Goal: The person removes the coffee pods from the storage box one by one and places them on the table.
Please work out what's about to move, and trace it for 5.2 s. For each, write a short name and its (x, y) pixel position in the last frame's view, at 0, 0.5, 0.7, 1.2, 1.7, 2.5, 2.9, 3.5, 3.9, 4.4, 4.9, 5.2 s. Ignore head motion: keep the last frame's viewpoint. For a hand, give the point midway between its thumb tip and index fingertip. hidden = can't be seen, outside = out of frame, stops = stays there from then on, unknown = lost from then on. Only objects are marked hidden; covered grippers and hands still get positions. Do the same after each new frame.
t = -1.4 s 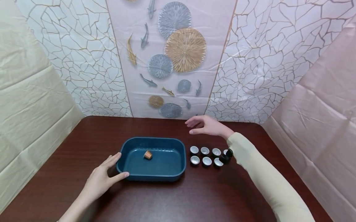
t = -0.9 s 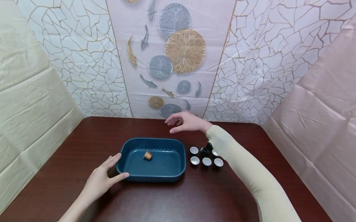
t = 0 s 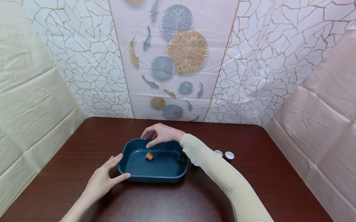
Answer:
copper coffee pod with silver lid: (150, 157) (150, 157) (149, 158) (151, 156) (146, 154) (147, 146) (149, 143) (153, 140) (161, 140) (175, 144) (184, 148) (194, 149)
right hand: (148, 142) (148, 152) (151, 156) (152, 158) (149, 156) (149, 147) (151, 145) (156, 141) (163, 140) (177, 143) (186, 147) (195, 148)

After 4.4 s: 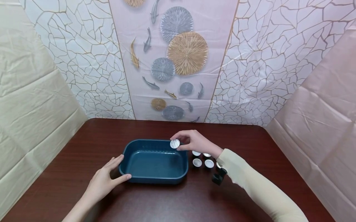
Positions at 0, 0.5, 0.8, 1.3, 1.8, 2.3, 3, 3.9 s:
copper coffee pod with silver lid: (175, 144) (184, 149) (194, 149) (216, 152) (230, 157) (233, 164) (233, 166) hidden
right hand: (177, 144) (186, 148) (196, 149) (217, 151) (232, 156) (235, 164) (235, 167) unknown

